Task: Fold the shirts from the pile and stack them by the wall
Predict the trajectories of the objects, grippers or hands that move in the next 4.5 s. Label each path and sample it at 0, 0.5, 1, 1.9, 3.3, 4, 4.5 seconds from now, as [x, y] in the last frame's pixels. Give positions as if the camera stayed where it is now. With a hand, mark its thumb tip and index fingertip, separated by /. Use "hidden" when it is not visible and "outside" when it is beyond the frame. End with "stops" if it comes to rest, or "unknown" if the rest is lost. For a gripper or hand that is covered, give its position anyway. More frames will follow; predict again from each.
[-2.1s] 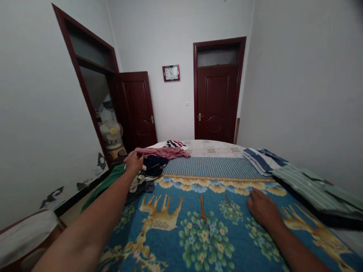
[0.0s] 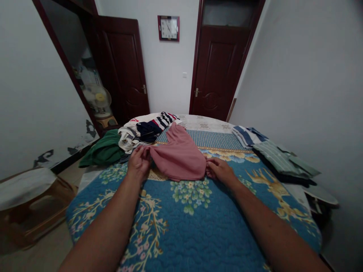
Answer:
pink shirt: [179, 156] [172, 152] [180, 151] [180, 153] [183, 152] [173, 153] [173, 157]
left hand: [146, 148]/[142, 147] [179, 171]/[180, 158] [169, 158]/[170, 157] [169, 160]/[171, 158] [143, 144]/[151, 154] [191, 173]/[188, 183] [188, 183]/[190, 181]
right hand: [207, 162]/[206, 163] [207, 167]/[204, 169] [228, 154]/[226, 154] [227, 151]/[226, 152] [226, 152]/[225, 157] [190, 183]/[193, 187] [197, 166]/[196, 163]

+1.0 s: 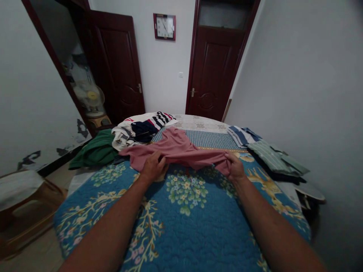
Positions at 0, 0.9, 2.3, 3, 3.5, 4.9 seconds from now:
pink shirt: [176, 151] [176, 153] [179, 152] [169, 153] [169, 157] hidden
left hand: [165, 158]/[166, 157] [165, 161]/[167, 158] [138, 144]/[146, 155] [187, 173]/[184, 184] [184, 184]/[187, 181] unknown
right hand: [224, 154]/[222, 154] [223, 151]/[222, 152] [222, 152]/[221, 157] [187, 183]/[190, 187] [193, 167]/[192, 163] [228, 158]/[229, 150]

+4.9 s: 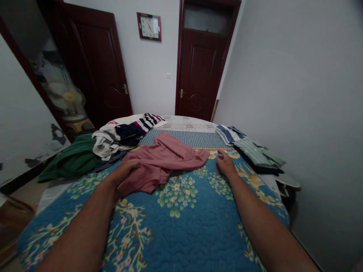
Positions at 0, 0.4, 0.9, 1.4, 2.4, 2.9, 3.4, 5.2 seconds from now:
pink shirt: hidden [163, 157] [165, 157] [165, 157] [167, 162] [167, 160] [162, 164] [176, 136]
right hand: [216, 156]/[217, 149] [204, 162]/[201, 157] [219, 153]/[216, 150] [205, 166]/[204, 165] [219, 157]/[217, 159] [220, 154]/[218, 155] [198, 161]/[196, 163] [222, 118]/[222, 118]

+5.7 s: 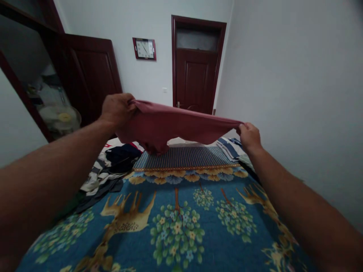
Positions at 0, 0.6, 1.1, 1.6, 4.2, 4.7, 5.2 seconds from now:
pink shirt: [176, 125] [181, 173] [190, 191] [189, 193] [179, 191] [182, 196] [183, 194]
left hand: [136, 104]/[134, 104] [147, 203]/[145, 206] [153, 215]/[153, 215] [139, 206]/[133, 210] unknown
right hand: [240, 124]/[237, 128] [248, 185]/[246, 189] [270, 202]/[267, 204] [267, 202]/[263, 198] [268, 205]/[265, 204] [266, 205]/[264, 202] [221, 181]/[219, 177]

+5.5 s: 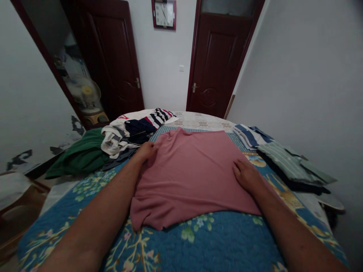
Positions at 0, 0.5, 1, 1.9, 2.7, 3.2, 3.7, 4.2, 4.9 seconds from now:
left hand: [159, 149]/[157, 150] [151, 143]/[149, 141] [170, 161]/[169, 151] [174, 223]/[168, 222] [154, 169]/[147, 163] [139, 166]/[136, 165] [175, 167]/[174, 159] [172, 166]/[164, 155] [175, 177]/[175, 165]
right hand: [234, 167]/[234, 162] [235, 167]/[234, 162] [237, 165]/[238, 160] [240, 165]/[241, 162] [235, 167]/[237, 162] [235, 167]/[237, 162] [229, 169]/[229, 162] [207, 187]/[203, 173] [183, 167]/[181, 158]

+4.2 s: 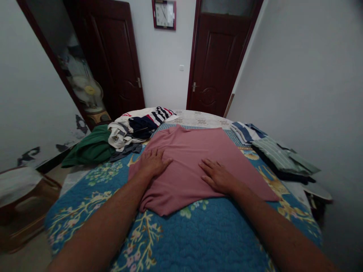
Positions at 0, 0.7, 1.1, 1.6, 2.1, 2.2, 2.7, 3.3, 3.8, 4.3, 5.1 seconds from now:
pink shirt: [194, 165] [193, 166] [194, 166] [191, 164] [185, 162] [186, 162] [191, 162] [193, 165] [193, 164] [192, 162] [188, 159]
left hand: [171, 159]/[164, 150] [174, 168]/[174, 158] [177, 173]/[176, 160] [170, 162]/[163, 152] [170, 161]/[161, 152] [170, 161]/[160, 152] [183, 163]/[184, 154] [198, 146]/[196, 141] [177, 144]/[175, 138] [171, 154]/[170, 148] [177, 180]/[181, 169]
right hand: [203, 177]/[199, 165] [182, 160]/[179, 152] [169, 147]/[169, 142] [175, 151]/[180, 143] [221, 150]/[224, 147] [229, 151]/[232, 151] [227, 156]/[225, 152] [225, 156]/[224, 151] [225, 156]/[223, 151] [224, 156]/[223, 151] [196, 171]/[192, 160]

